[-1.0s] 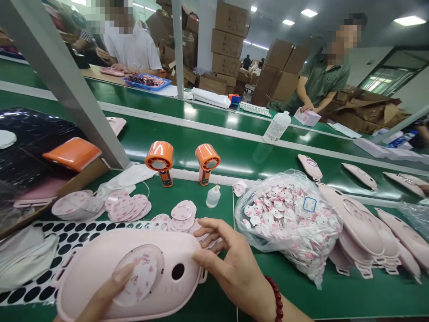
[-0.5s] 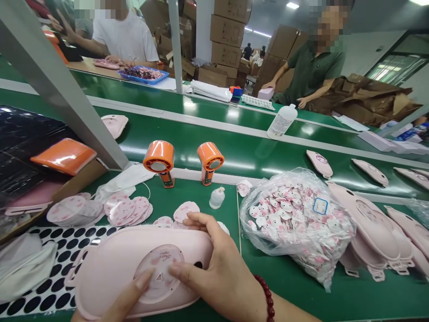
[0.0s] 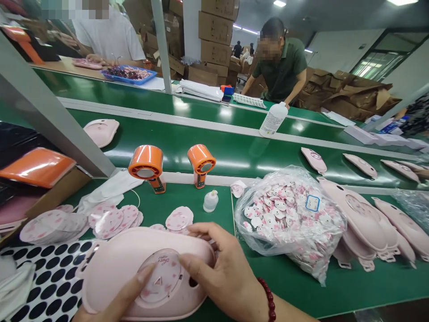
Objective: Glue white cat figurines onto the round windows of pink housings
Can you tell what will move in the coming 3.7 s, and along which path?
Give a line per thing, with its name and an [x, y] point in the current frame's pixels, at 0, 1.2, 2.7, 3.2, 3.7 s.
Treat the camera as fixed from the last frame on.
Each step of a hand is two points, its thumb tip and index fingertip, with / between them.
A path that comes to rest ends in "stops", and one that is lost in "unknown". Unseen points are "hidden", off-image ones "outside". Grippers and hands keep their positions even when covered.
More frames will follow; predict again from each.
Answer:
pink oval housing: [147, 274] [121, 302] hidden hidden [169, 284]
small clear glue bottle: [210, 201] [214, 294] [206, 192] stops
white cat figurine: hidden hidden hidden [214, 252] [177, 300]
round pink patterned disc: [161, 276] [156, 299] hidden hidden [179, 274]
right hand: [185, 259]/[190, 233] [207, 312]/[206, 286] [237, 205]/[235, 201] [219, 252]/[215, 241] [189, 304]/[179, 289]

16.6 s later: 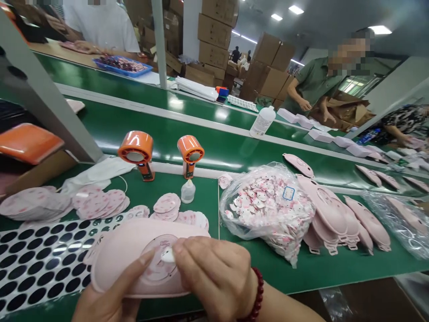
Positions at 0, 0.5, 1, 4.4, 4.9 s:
pink oval housing: hidden [137, 269] [145, 268] [235, 152] [235, 152]
pink oval housing: [74, 106] [74, 106] [74, 106] [108, 282] [125, 259]
white cat figurine: [168, 255] [154, 267] [160, 271] hidden hidden
round pink patterned disc: hidden [154, 258] [159, 270] hidden hidden
round pink patterned disc: hidden hidden hidden [126, 279] [134, 258]
right hand: [188, 277]/[174, 250] [167, 285]/[152, 271] [170, 262]/[175, 230] [142, 273]/[157, 229] [185, 211]/[199, 190]

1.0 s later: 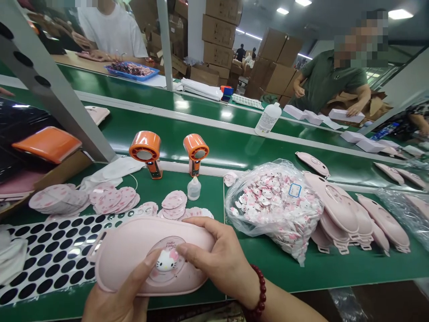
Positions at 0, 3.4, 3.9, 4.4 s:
pink oval housing: [153, 255] [238, 148] stops
pink oval housing: [97, 115] [121, 267] [136, 249] [128, 248]
small clear glue bottle: [194, 189] [194, 189] [194, 189] [201, 199]
round pink patterned disc: hidden [137, 266] [144, 249] [140, 247]
right hand: [176, 252]/[181, 223] [151, 260]/[164, 222] [190, 206]/[204, 187] [198, 211]/[197, 192]

